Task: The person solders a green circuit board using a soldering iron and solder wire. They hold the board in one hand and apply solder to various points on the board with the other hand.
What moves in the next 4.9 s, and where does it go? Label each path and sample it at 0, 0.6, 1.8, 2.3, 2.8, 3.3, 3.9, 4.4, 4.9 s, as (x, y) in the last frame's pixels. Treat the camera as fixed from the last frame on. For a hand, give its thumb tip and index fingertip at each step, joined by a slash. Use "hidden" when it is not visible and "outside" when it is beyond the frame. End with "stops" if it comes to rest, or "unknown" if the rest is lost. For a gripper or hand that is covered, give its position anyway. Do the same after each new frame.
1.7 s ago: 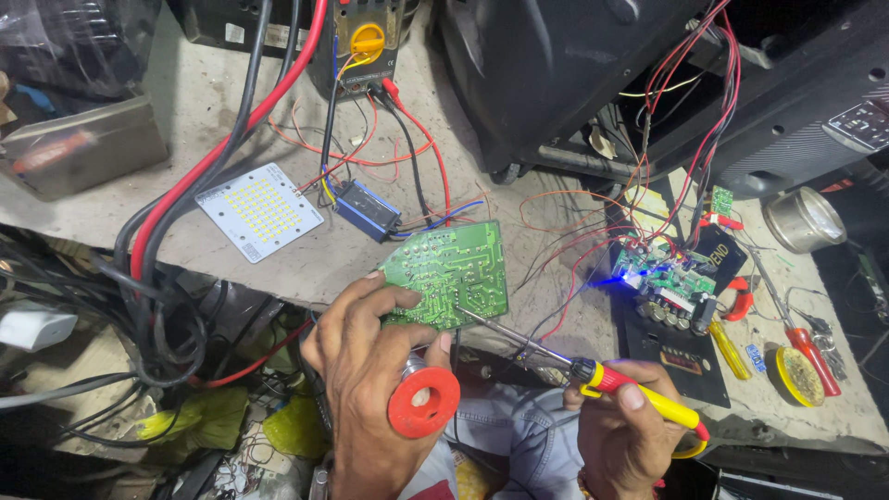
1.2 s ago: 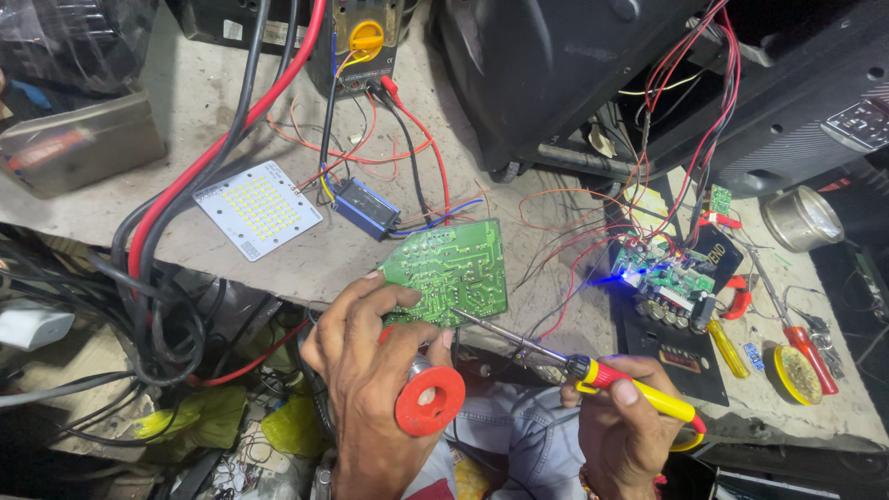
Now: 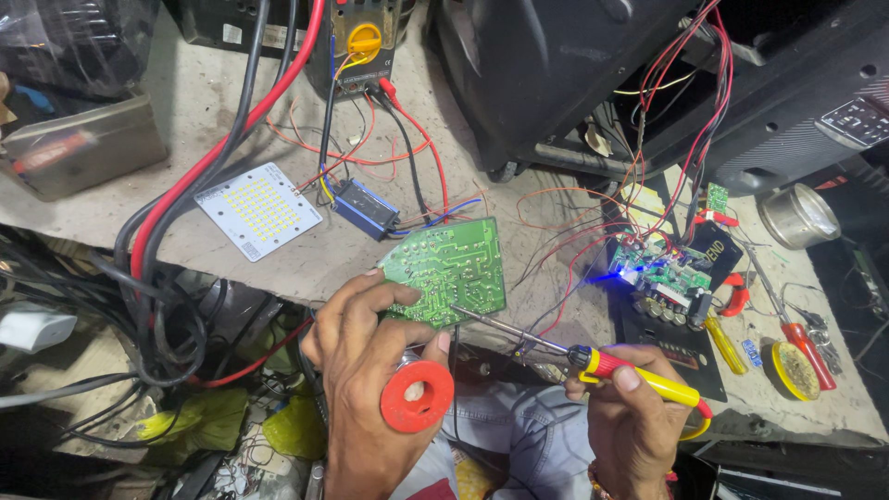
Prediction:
red and yellow soldering iron: (588, 360) (604, 369) (582, 370) (580, 370) (577, 374) (577, 370) (590, 379) stops
red solder wire spool: (415, 392) (421, 397) (432, 395) (432, 396) (435, 392) (413, 395) (415, 399) (416, 402) (409, 407)
left hand: (448, 345)/(429, 338) (448, 348)/(433, 340) (448, 349)/(437, 333) (447, 346)/(437, 333) (448, 345)/(437, 333) (444, 348)/(428, 340) (442, 351)/(428, 343) (442, 357)/(429, 346) (438, 360)/(424, 349)
right hand: (628, 375)/(613, 351) (650, 388)/(629, 368) (622, 388)/(604, 369) (619, 389)/(602, 367) (616, 394)/(600, 370) (618, 390)/(601, 368) (632, 398)/(612, 374) stops

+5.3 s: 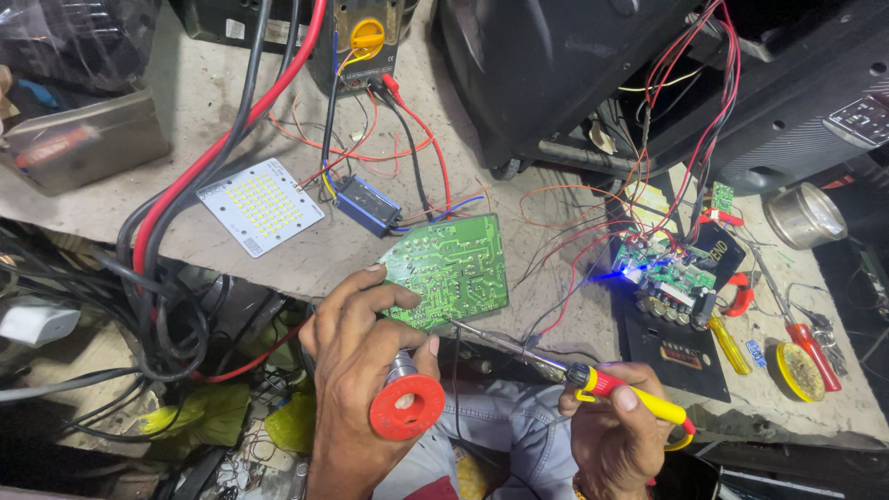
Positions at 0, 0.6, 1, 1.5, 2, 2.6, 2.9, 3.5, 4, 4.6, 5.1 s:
red and yellow soldering iron: (586, 378) (589, 372) (587, 370) (577, 369) (571, 368) (571, 376) (568, 391) (574, 384) (575, 379) (598, 385) (593, 382)
right hand: (630, 397)/(608, 373) (630, 391)/(610, 369) (630, 389)/(611, 364) (620, 389)/(603, 361) (609, 386)/(597, 360) (608, 402)/(600, 374) (608, 421)/(611, 394) (614, 411)/(614, 389) (620, 398)/(612, 377) (653, 407)/(643, 382) (643, 408)/(630, 383)

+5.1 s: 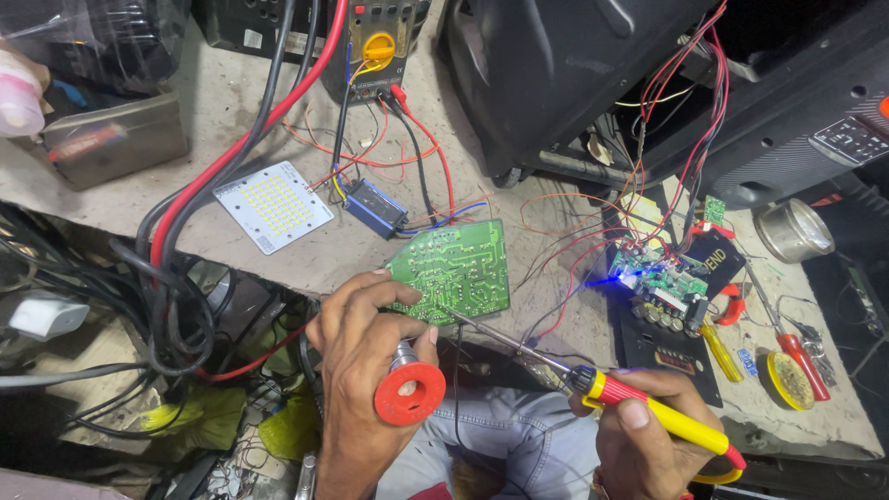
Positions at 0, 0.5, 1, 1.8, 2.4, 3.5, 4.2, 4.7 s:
red and yellow soldering iron: (590, 383) (573, 377) (560, 394) (551, 407) (612, 398) (580, 388) (571, 391) (579, 387)
left hand: (435, 342)/(419, 334) (433, 339)/(420, 331) (432, 336)/(419, 332) (433, 339)/(416, 336) (440, 336)/(425, 329) (449, 334)/(436, 322) (447, 335)/(433, 323) (442, 335)/(425, 330)
right hand: (638, 408)/(626, 385) (616, 399)/(609, 371) (586, 419)/(597, 393) (571, 439)/(594, 414) (656, 429)/(652, 405) (618, 418)/(619, 391) (599, 421)/(610, 394) (624, 420)/(621, 392)

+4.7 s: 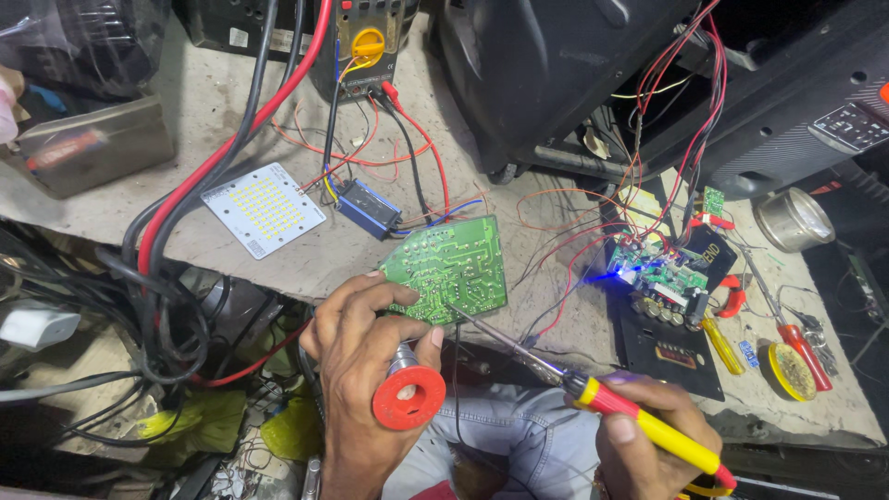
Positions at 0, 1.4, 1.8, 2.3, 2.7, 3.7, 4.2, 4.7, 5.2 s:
red and yellow soldering iron: (582, 387) (560, 408) (547, 423) (643, 416) (589, 404) (561, 397) (558, 393) (554, 397) (549, 401)
right hand: (628, 420)/(625, 391) (576, 437)/(595, 413) (553, 451)/(579, 429) (668, 453)/(683, 421) (610, 432)/(626, 402) (585, 425)/(600, 397) (582, 422)/(596, 392) (571, 424)/(588, 395) (565, 430)/(584, 399)

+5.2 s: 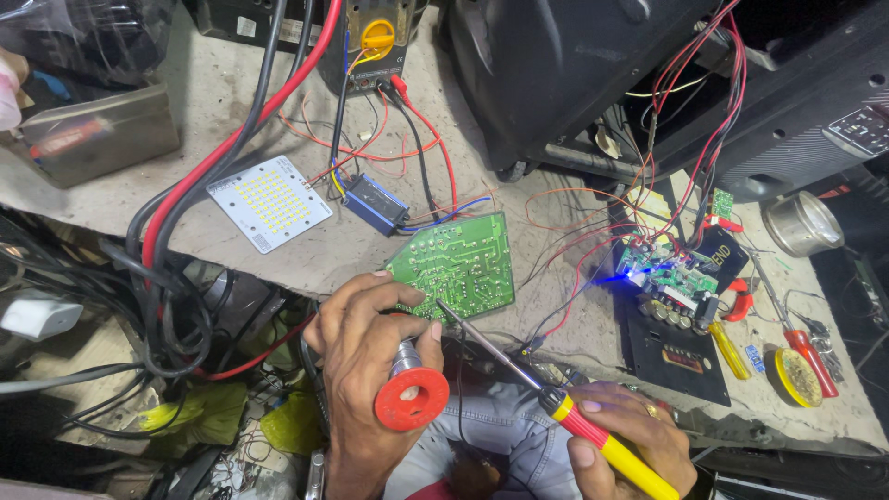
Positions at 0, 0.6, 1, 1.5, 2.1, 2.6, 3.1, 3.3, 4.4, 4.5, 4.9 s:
red and yellow soldering iron: (557, 404) (615, 396) (602, 400) (609, 402) (626, 407) (654, 408) (636, 404) (636, 407) (666, 417) (665, 415) (659, 417)
red solder wire spool: (410, 392) (408, 392) (407, 393) (391, 408) (289, 454) (363, 382) (350, 385) hidden hidden hidden hidden
left hand: (440, 334)/(421, 331) (440, 334)/(424, 330) (443, 335)/(427, 329) (440, 340)/(425, 337) (360, 359)/(336, 364) (411, 314)/(397, 309) (425, 337)/(406, 325) (548, 446)/(543, 432) (591, 485)/(588, 472) (589, 481)/(586, 468) (588, 434)/(578, 419)
right hand: (574, 434)/(594, 403) (654, 435)/(649, 405) (640, 435)/(637, 405) (646, 435)/(644, 406) (664, 445)/(663, 415) (680, 438)/(672, 414) (672, 398)/(632, 395) (667, 397)/(627, 395) (700, 443)/(694, 416) (700, 442)/(693, 413) (693, 444)/(692, 411)

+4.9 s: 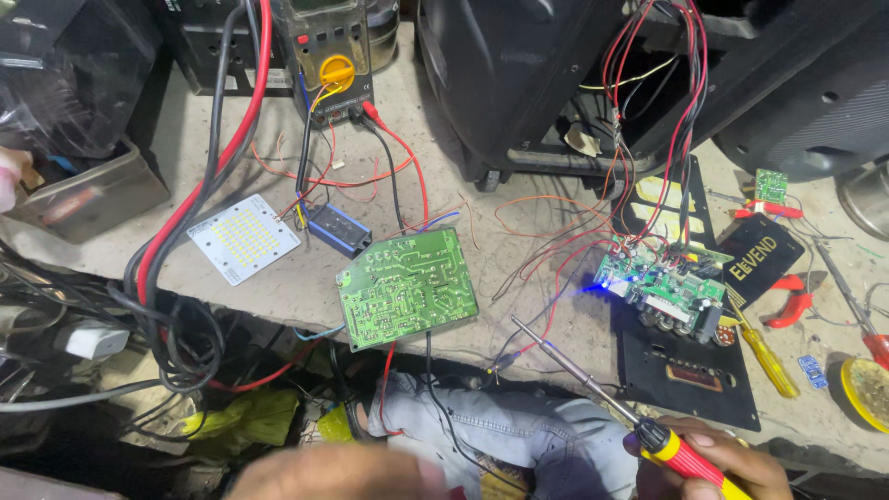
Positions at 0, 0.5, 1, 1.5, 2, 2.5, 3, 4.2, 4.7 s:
green circuit board: (408, 286) (423, 278) (426, 292) stops
red and yellow soldering iron: (660, 442) (665, 443) (666, 444) (640, 427) (600, 400) (588, 391) (583, 387) stops
red solder wire spool: hidden (362, 266) (354, 318) (377, 351) (402, 348) (413, 346) stops
left hand: (442, 476)/(424, 461) (413, 281)/(387, 239) (412, 320)/(384, 245) (419, 343)/(399, 324) (422, 347)/(407, 325) (425, 349)/(414, 320) stops
right hand: (698, 476)/(700, 436) (704, 481)/(701, 440) (706, 480)/(707, 447) (681, 461)/(679, 432) (640, 433)/(633, 406) (624, 421)/(616, 395) (617, 418)/(613, 390) (613, 417)/(607, 389) (614, 407)/(601, 384)

